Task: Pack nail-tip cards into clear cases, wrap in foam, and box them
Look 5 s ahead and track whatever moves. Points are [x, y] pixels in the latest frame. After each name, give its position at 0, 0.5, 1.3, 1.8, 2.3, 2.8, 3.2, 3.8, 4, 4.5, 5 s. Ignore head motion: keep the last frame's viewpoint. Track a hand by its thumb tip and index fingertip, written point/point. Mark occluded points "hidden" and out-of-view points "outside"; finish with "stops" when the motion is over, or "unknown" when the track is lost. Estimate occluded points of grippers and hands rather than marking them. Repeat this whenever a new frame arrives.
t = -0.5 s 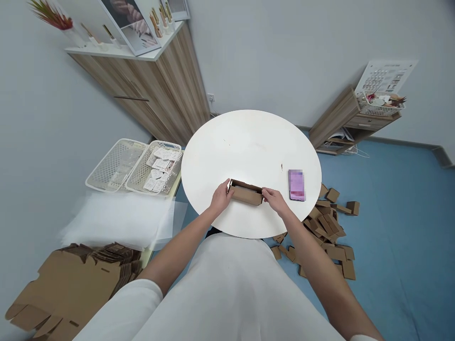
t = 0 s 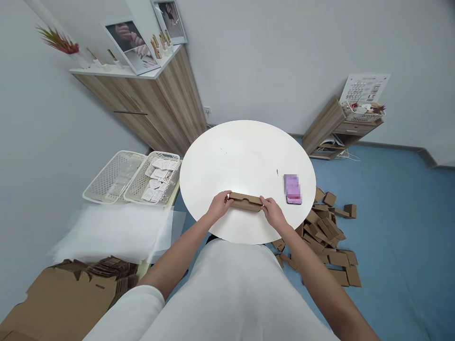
small brown cardboard box: [246, 202] [248, 206] [233, 218] [236, 220] [283, 241] [379, 251] hidden hidden hidden hidden hidden
left hand: [233, 200]/[233, 193] [231, 202]/[232, 201] [222, 218]/[220, 206] [227, 219]/[227, 207] [279, 229]/[271, 219] [372, 247]/[360, 231] [337, 252]/[330, 241] [251, 216]/[249, 210] [228, 217]/[227, 211] [191, 235]/[190, 229] [147, 247]/[148, 239]
right hand: [264, 207]/[260, 196] [259, 214]/[260, 207] [241, 236]/[253, 227] [243, 236]/[253, 225] [296, 247]/[300, 239] [389, 271]/[406, 274] unknown

